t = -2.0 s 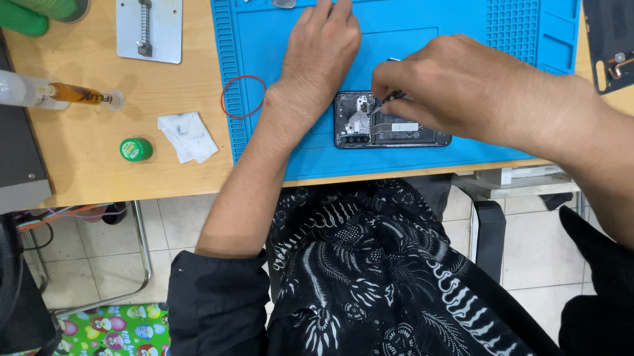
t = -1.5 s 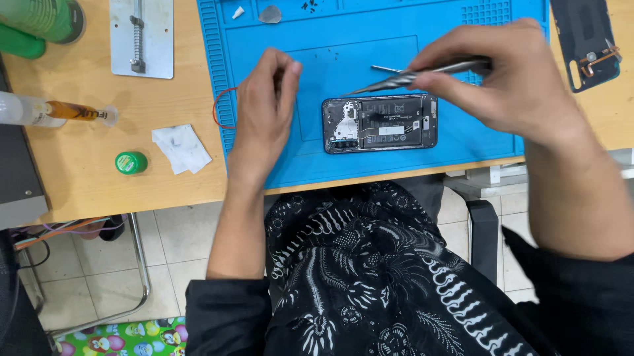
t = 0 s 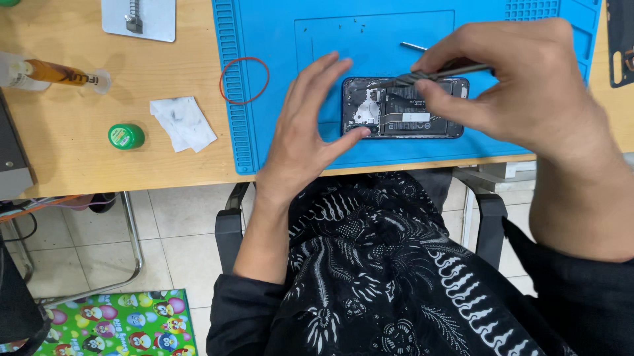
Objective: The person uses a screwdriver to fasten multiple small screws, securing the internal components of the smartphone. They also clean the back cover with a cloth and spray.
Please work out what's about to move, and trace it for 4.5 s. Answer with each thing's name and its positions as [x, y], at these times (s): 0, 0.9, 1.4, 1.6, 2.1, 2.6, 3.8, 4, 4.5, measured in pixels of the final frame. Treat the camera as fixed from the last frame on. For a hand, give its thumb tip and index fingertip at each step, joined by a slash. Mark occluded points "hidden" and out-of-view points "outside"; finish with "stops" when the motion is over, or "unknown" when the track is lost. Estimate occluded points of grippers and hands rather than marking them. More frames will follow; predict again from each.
silver precision screwdriver: [431, 74] [394, 71] [366, 85] [356, 90] [356, 79] [359, 81] [422, 123] [424, 122] [439, 127]
left hand: [369, 136]/[350, 70] [370, 142]/[361, 85] [364, 134]/[349, 78] [306, 69]/[300, 35] [286, 35]/[304, 27] [284, 44]/[291, 27] [352, 127]/[335, 110] [355, 127]/[340, 108] [388, 164]/[395, 128]
right hand: [418, 83]/[426, 76] [386, 85]/[391, 82] [354, 90]/[378, 82] [366, 95]/[346, 76] [365, 95]/[343, 71] [360, 94]/[344, 74] [439, 131]/[454, 113] [435, 133]/[456, 115] [429, 140]/[425, 125]

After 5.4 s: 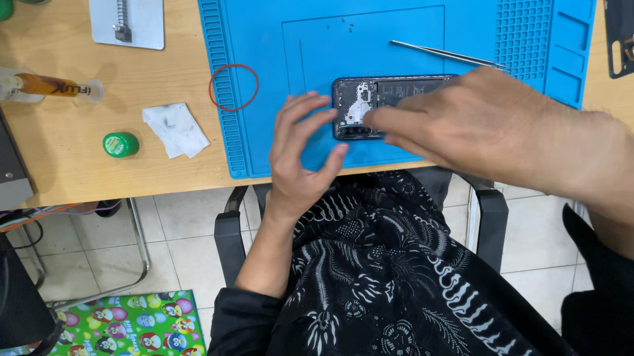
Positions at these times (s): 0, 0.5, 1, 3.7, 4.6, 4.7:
black phone back cover: [620, 35] [620, 35] [620, 35] hidden [445, 16] [445, 16]
white cleaning cloth: [175, 130] [175, 130] [175, 130] [175, 127] [213, 124] [217, 128]
left hand: [346, 149]/[335, 120] [299, 130]/[291, 112] [305, 129]/[300, 113] [187, 142]/[191, 137] [210, 139]/[211, 134] [214, 143]/[215, 138]

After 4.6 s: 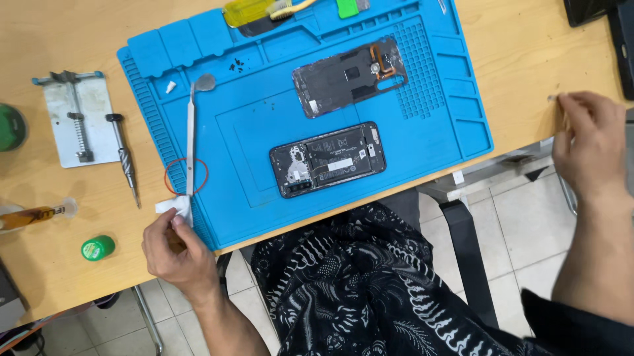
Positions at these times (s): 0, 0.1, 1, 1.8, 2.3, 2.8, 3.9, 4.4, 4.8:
white cleaning cloth: [176, 209] [181, 211] [177, 221] [214, 241] [249, 261] [214, 243] [296, 288] [339, 274] [305, 241]
green spray can: [8, 127] [8, 127] [8, 127] [8, 127] [8, 127] [8, 127] [8, 127] [51, 168] [101, 215]
left hand: [174, 223]/[174, 218] [178, 225]/[179, 220] [173, 233]/[166, 227] [196, 233]/[215, 217] [267, 244]/[257, 216] [221, 224]/[209, 200] unknown
right hand: [577, 136]/[565, 106] [564, 151]/[554, 126] [452, 12]/outside [439, 6]/[435, 5] [379, 133]/[358, 107] [274, 207]/[285, 227] [313, 280]/[298, 276] [355, 260]/[336, 260] [326, 223]/[320, 219]

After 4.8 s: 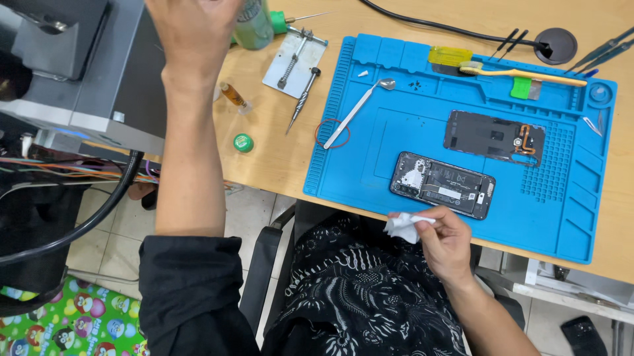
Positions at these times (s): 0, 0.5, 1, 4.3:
white cleaning cloth: [406, 226] [403, 155] [409, 161] [487, 115]
green spray can: [301, 117] [359, 198] [375, 206] [265, 115]
right hand: [419, 228]/[415, 223] [431, 167]/[416, 146] [435, 179]/[421, 156] [453, 168]/[467, 125]

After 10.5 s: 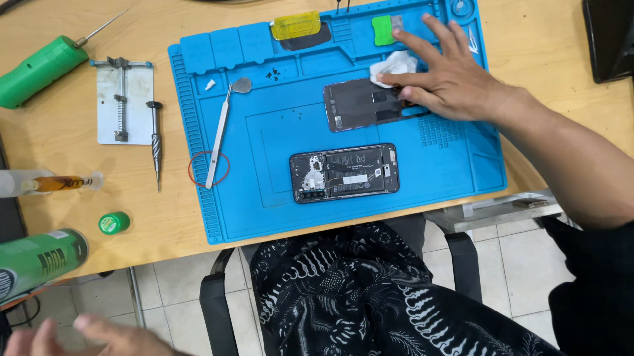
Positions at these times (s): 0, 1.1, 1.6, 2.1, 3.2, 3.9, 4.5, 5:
opened smartphone: [344, 173] [344, 173] [344, 173] [344, 173] [338, 172] [512, 83] [517, 88] [517, 88]
black phone back cover: [376, 102] [376, 102] [376, 102] [376, 102] [290, 86] [365, 150] stops
white cleaning cloth: [393, 69] [427, 60] [429, 73] [429, 108] [377, 160] [553, 105] [388, 100] [384, 116]
left hand: [90, 302]/[66, 305] [206, 239]/[177, 226] [213, 237]/[180, 223] [211, 232]/[186, 219] [282, 101]/[278, 78] [370, 185]/[363, 152] [384, 205]/[362, 161] [383, 206]/[361, 161]
right hand: [404, 98]/[381, 83] [440, 90]/[416, 80] [433, 125]/[415, 87] [429, 148]/[420, 120] [359, 208]/[358, 146] [507, 124]/[546, 92] [392, 116]/[390, 109] [397, 133]/[382, 125]

